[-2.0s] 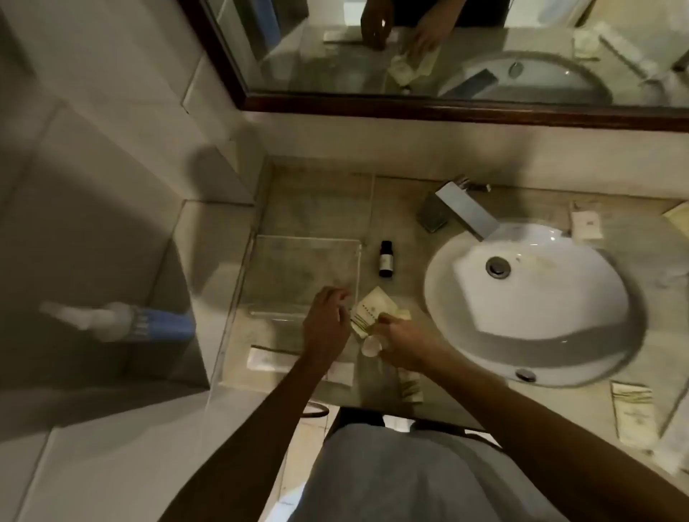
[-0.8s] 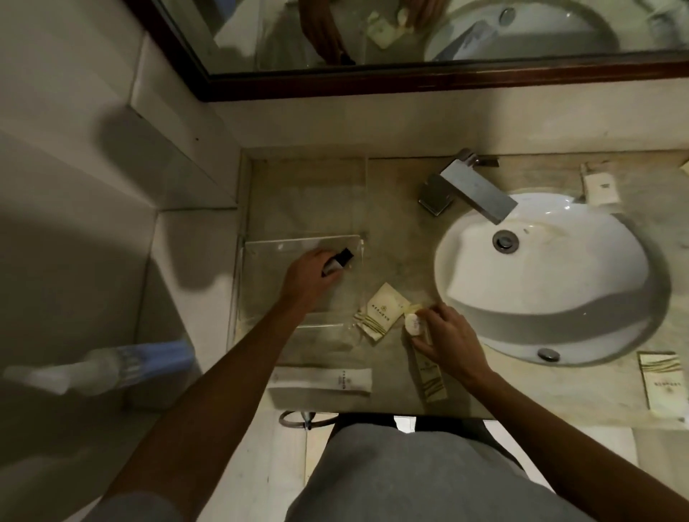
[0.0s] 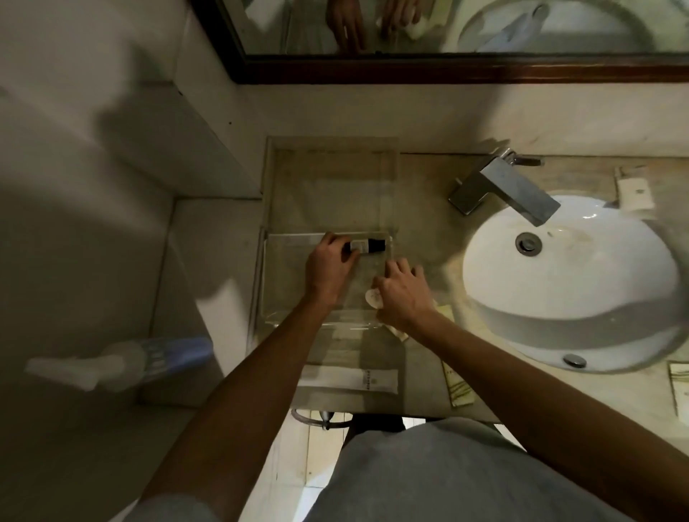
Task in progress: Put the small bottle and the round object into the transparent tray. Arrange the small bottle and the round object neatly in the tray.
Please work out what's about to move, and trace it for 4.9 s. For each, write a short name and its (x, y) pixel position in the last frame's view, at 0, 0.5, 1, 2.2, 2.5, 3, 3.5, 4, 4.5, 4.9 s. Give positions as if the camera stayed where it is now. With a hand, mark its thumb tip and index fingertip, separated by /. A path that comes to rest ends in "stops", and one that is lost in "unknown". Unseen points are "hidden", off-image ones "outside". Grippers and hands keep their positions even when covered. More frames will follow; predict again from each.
long yellow striped packet: (454, 364) (454, 364) (474, 347) (320, 299) stops
razor in translucent wrapper: hidden outside outside outside outside outside outside outside (457, 273) (315, 274)
small dark bottle with white label: hidden hidden hidden hidden outside outside outside (684, 341) (494, 317) (416, 328)
left hand: (357, 250)/(350, 240) (376, 264)/(364, 243) (465, 361)/(451, 342) (295, 303)/(303, 294) (406, 280)/(406, 259) outside outside outside (433, 286)/(434, 252) (304, 291)/(303, 260)
right hand: (375, 309)/(375, 283) (423, 284)/(425, 269) (497, 339)/(489, 331) (452, 326)/(446, 303) (540, 315)/(538, 282) outside outside outside (491, 311)/(507, 311) (411, 322)/(422, 310)

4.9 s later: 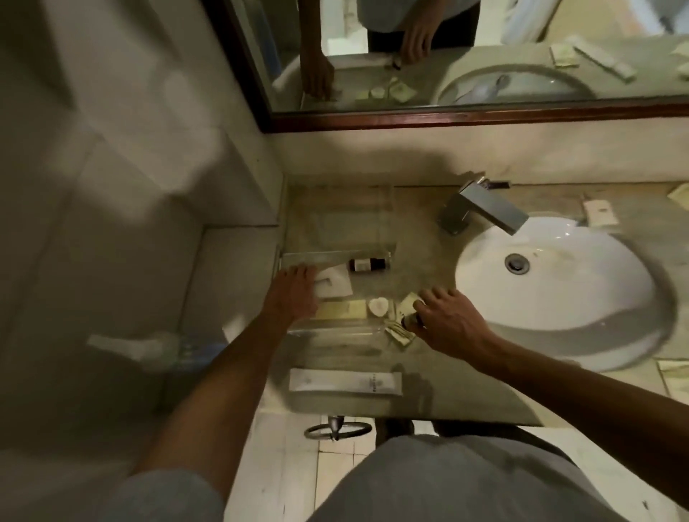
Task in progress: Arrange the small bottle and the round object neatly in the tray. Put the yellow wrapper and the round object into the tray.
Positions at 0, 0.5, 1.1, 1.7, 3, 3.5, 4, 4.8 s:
razor in translucent wrapper: (323, 282) (326, 274) (318, 269) (311, 273) stops
small dark bottle with white label: (412, 321) (366, 287) (362, 277) (369, 275) stops
left hand: (314, 300)/(312, 274) (294, 286)/(303, 273) (334, 285)/(326, 265) (596, 299)/(604, 269) outside outside outside outside
right hand: (408, 318)/(418, 310) (364, 290)/(372, 278) (369, 278)/(372, 263) (639, 301)/(654, 283) outside outside outside outside

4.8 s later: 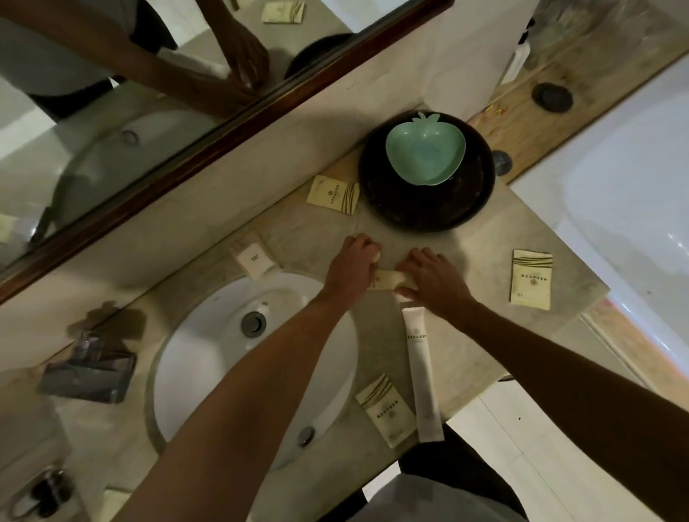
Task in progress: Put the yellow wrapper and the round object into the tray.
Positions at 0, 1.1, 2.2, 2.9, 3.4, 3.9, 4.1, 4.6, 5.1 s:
long yellow striped packet: (388, 280) outside outside outside outside outside outside hidden hidden
round white soap: (374, 256) outside outside outside (63, 517) (63, 517) (63, 517) (63, 517) hidden
yellow striped sachet: (115, 503) (115, 503) (115, 503) (115, 503) (115, 503) (148, 518) outside outside outside
left hand: (372, 264)/(377, 249) outside outside/(54, 519) outside outside outside outside outside outside
right hand: (399, 294)/(403, 270) outside outside outside outside outside/(123, 505) outside/(140, 513) outside outside

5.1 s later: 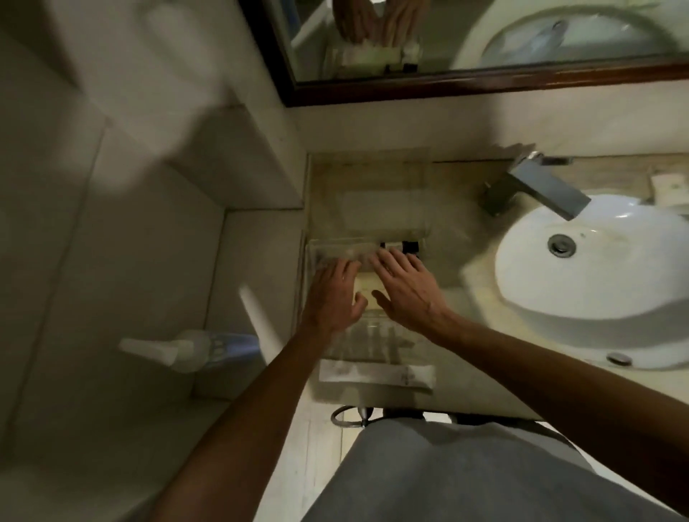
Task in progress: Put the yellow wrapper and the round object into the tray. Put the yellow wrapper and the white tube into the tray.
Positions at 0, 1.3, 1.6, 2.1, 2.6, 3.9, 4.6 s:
small white packet: (671, 189) (671, 189) (671, 189) (671, 189) (671, 189) (671, 189) outside
left hand: (362, 297)/(358, 267) outside outside outside outside outside outside
right hand: (372, 292)/(372, 252) outside outside outside outside outside outside

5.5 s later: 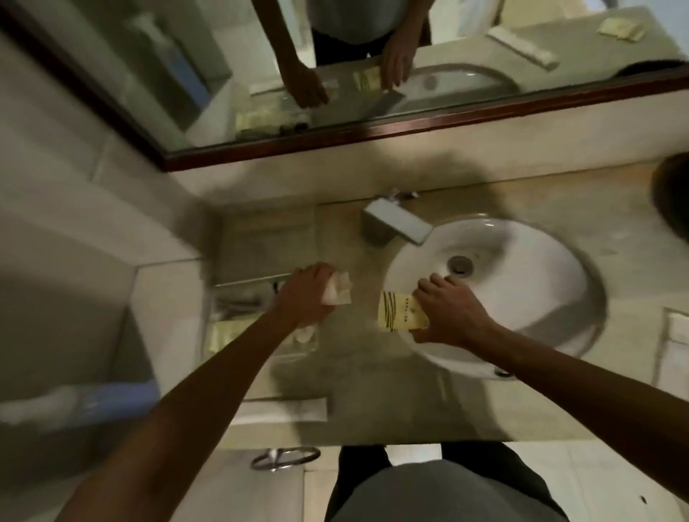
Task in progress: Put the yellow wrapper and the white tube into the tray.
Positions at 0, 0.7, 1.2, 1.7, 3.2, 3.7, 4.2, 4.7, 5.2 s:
yellow striped sachet: (403, 313) (301, 334) (271, 330) (275, 328) stops
yellow striped sachet: (403, 311) (293, 331) (264, 328) (270, 327) (276, 328) stops
small white packet: (337, 288) (253, 295) (241, 296) (241, 296) (259, 282) (266, 275) (267, 279) (258, 294) (248, 295)
left hand: (336, 306)/(333, 272) (253, 316)/(247, 287) (248, 320)/(246, 300) (266, 331)/(266, 314) (263, 299)/(251, 268) (268, 291)/(256, 262) (269, 295)/(257, 267) (260, 308)/(252, 278) (245, 311)/(241, 289)
right hand: (413, 337)/(418, 299) (306, 353)/(312, 312) (278, 345)/(278, 301) (275, 336)/(283, 317) (287, 296)/(282, 262) (285, 294)/(289, 256) (277, 308)/(274, 277) (300, 329)/(297, 300) (297, 325)/(292, 299)

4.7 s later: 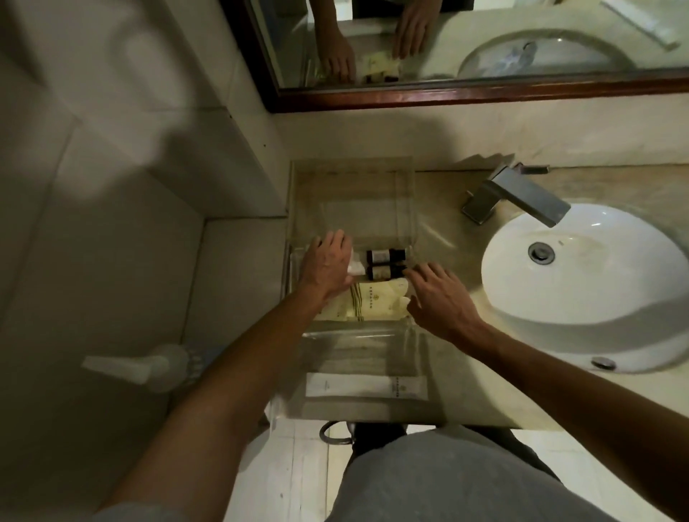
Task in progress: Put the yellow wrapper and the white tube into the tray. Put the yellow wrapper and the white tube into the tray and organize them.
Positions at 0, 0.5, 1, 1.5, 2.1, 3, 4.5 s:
small white packet: (353, 263) (339, 263) (345, 266) (347, 263) hidden hidden hidden
left hand: (353, 277)/(347, 244) (333, 279)/(330, 256) (347, 285)/(344, 254) (331, 274)/(334, 254) (378, 288)/(379, 257) outside outside
right hand: (407, 304)/(403, 273) (401, 299)/(396, 271) (388, 309)/(383, 283) (387, 309)/(378, 286) (417, 294)/(424, 257) outside outside

